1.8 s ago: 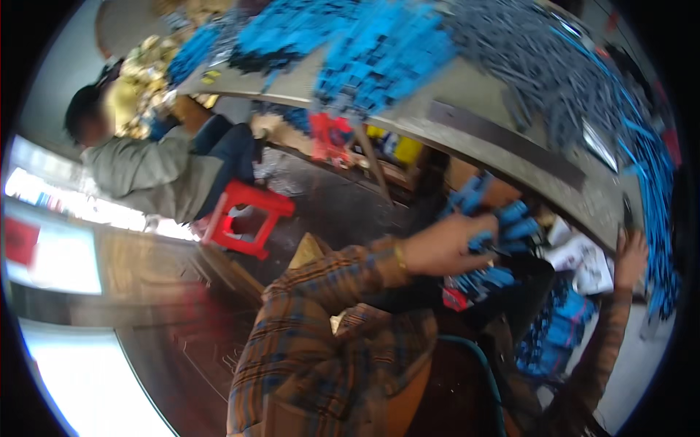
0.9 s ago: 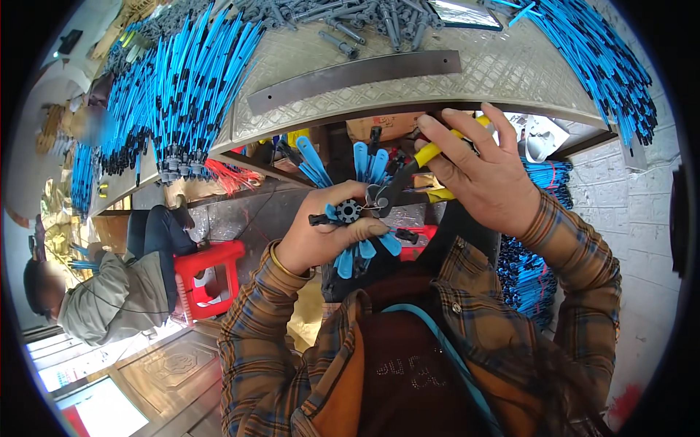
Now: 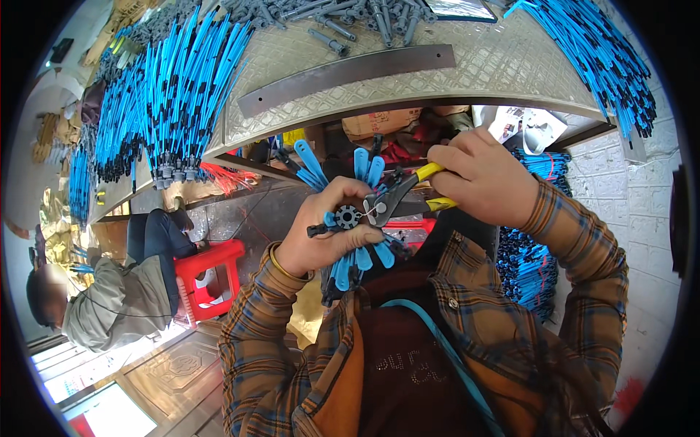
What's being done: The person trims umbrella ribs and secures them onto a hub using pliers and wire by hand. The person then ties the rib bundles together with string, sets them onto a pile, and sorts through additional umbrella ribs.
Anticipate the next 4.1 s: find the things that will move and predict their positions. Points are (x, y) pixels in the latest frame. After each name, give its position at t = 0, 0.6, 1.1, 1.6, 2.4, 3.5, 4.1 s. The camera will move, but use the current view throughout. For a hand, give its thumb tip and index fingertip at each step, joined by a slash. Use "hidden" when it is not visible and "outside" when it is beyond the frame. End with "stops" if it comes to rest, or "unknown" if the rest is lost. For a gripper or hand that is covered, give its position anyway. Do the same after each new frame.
yellow-handled pliers: (418, 190) (450, 195) (446, 191) (468, 196) (458, 225) (436, 235) (416, 247)
blue umbrella rib assembly with gray hub: (349, 214) (366, 189) (381, 190) (385, 188) (395, 201) (369, 221) (361, 220)
left hand: (383, 237)/(368, 203) (390, 218)/(381, 182) (402, 221)/(401, 183) (403, 223)/(402, 187) (403, 233)/(403, 195) (390, 254)/(396, 216) (377, 258)/(389, 222)
right hand: (443, 188)/(441, 173) (476, 210)/(446, 177) (459, 234)/(448, 217) (471, 211)/(457, 183) (475, 243)/(448, 201) (459, 246)/(454, 251) (426, 256)/(424, 268)

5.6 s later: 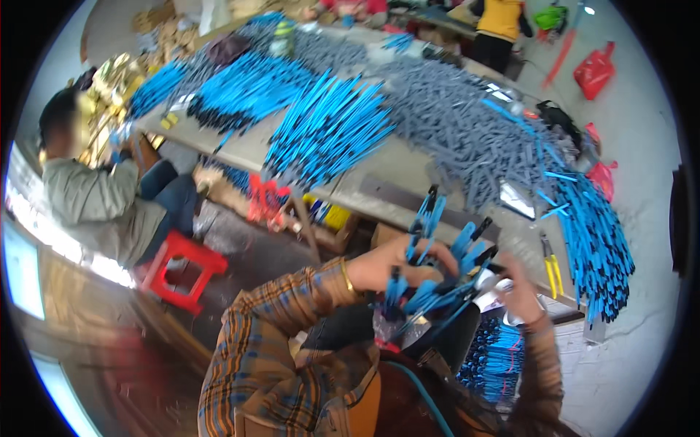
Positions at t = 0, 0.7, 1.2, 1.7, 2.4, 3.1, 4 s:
blue umbrella rib assembly with gray hub: (435, 268) (402, 207) (295, 63) (311, 110) hidden hidden hidden
left hand: (444, 289)/(454, 273) (398, 285)/(397, 237) (294, 54)/(307, 60) (318, 117)/(307, 102) (378, 92)/(379, 56) (525, 296)/(520, 288) (508, 311)/(508, 302)
right hand: (497, 295)/(502, 264) (403, 273)/(402, 240) (481, 300)/(474, 291) (463, 323)/(456, 319) (471, 339)/(471, 334) unknown

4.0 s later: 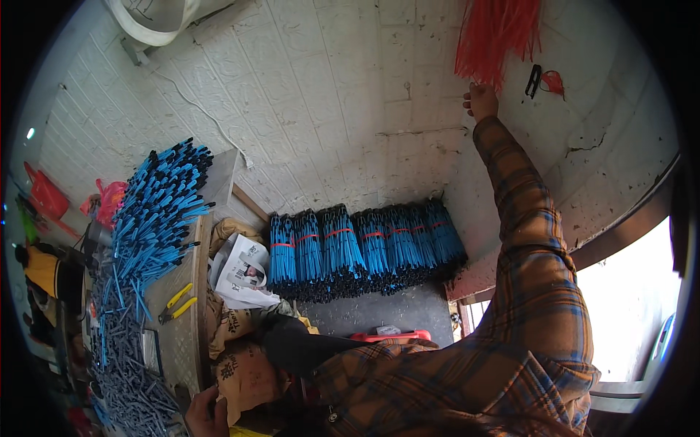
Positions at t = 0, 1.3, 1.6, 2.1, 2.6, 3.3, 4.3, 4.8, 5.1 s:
red plastic string: hidden (322, 237) (241, 323) (211, 435) outside hidden hidden outside outside
left hand: (219, 399)/(215, 391) (286, 353)/(268, 343) (229, 411)/(233, 409) outside unknown
right hand: (470, 84)/(472, 86) (320, 315)/(317, 313) (286, 415)/(282, 413) (294, 320)/(297, 317) (266, 367)/(266, 362) outside outside outside outside

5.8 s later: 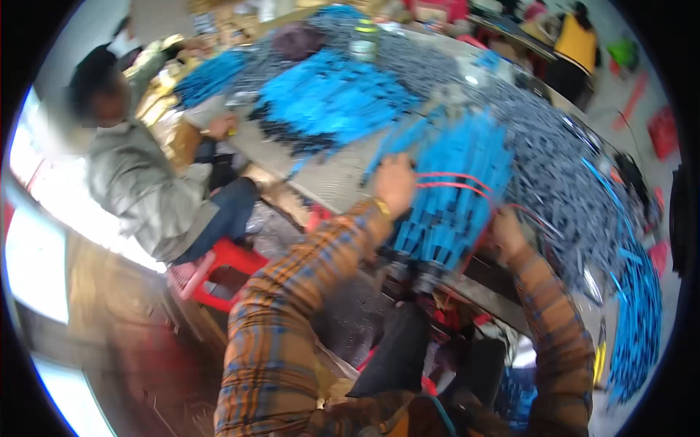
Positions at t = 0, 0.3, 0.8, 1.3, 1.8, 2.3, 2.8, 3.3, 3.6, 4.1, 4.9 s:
large bundle of blue umbrella rib assemblies: (454, 197) (461, 198) (504, 134) (425, 127) (462, 132) (510, 354) outside outside (463, 375) (474, 374) (468, 381)
red plastic string: (454, 180) (467, 186) (497, 163) (446, 208) (451, 207) (440, 375) outside outside (472, 394) (509, 360) (471, 392)
left hand: (408, 171)/(405, 163) (435, 191)/(430, 193) (442, 46)/(461, 59) (402, 124)/(417, 116) (422, 115)/(437, 119) (510, 318)/(504, 327) (498, 436)/outside (519, 427)/(510, 423) (504, 363)/(494, 359) (492, 363)/(490, 358) (493, 360)/(492, 353)
right hand: (490, 209)/(477, 205) (487, 203)/(471, 201) (563, 133)/(550, 125) (498, 136)/(482, 139) (504, 144)/(482, 136) (545, 229)/(521, 221) (509, 393)/(496, 399) (535, 392)/(527, 395) (585, 399)/(576, 397) (526, 368)/(527, 368) (541, 350)/(532, 358)

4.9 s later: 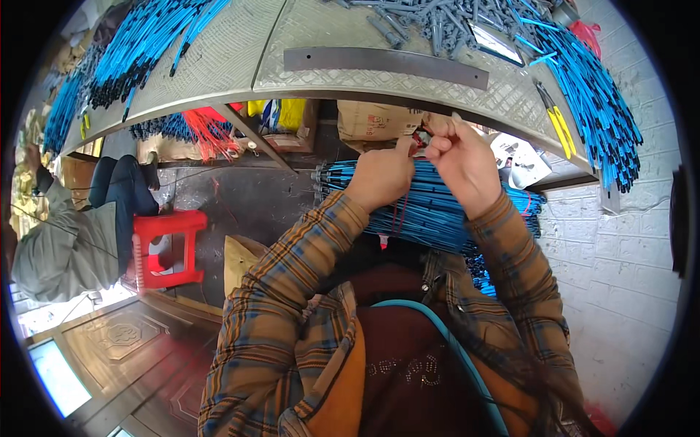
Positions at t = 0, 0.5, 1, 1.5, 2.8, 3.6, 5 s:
large bundle of blue umbrella rib assemblies: (410, 202) (415, 206) (417, 204) (415, 199) (409, 220) (409, 218) (421, 211)
red plastic string: (402, 205) (392, 225) (424, 191) (427, 189) (425, 211) (438, 221) (414, 193)
left hand: (410, 159)/(405, 152) (421, 171)/(405, 163) (420, 241)/(417, 227) (415, 210)/(418, 197) (409, 207)/(407, 203) (419, 206)/(412, 203) (411, 195)/(405, 196)
right hand: (456, 116)/(449, 128) (417, 203)/(414, 218) (434, 193)/(431, 207) (443, 182)/(431, 194) (448, 202)/(445, 199) (446, 196)/(445, 203) (467, 210)/(465, 199)

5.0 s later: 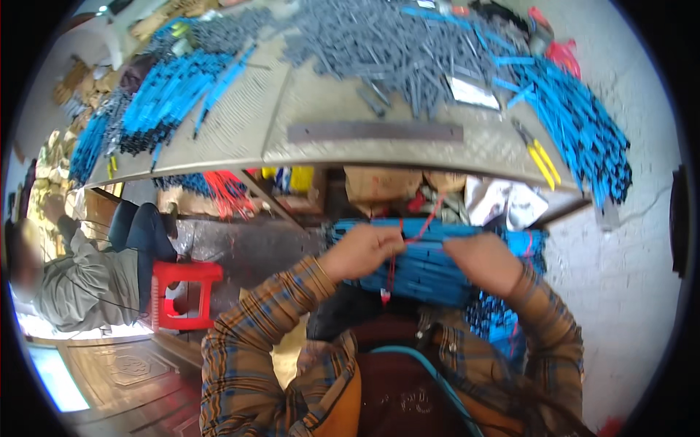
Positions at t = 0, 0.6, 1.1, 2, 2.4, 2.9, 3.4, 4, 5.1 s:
large bundle of blue umbrella rib assemblies: (410, 260) (414, 261) (399, 268) (418, 258) (418, 263) (413, 272) (406, 265) (434, 289) (405, 294)
red plastic string: (402, 245) (395, 265) (387, 270) (397, 257) (403, 259) (402, 273) (395, 274) (396, 290) hidden
left hand: (400, 247)/(395, 248) (409, 241)/(406, 243) (408, 225)/(408, 233) (422, 202)/(428, 193) (406, 219)/(409, 213) (408, 260)/(406, 261) (388, 245)/(390, 249) (403, 266)/(400, 260) (406, 280)/(403, 285)
right hand: (452, 254)/(450, 245) (461, 237)/(458, 249) (444, 238)/(441, 246) (406, 282)/(407, 291) (396, 306)/(396, 309) (395, 311)/(397, 311) (407, 290)/(409, 294) (406, 235)/(411, 242) (420, 232)/(422, 245)

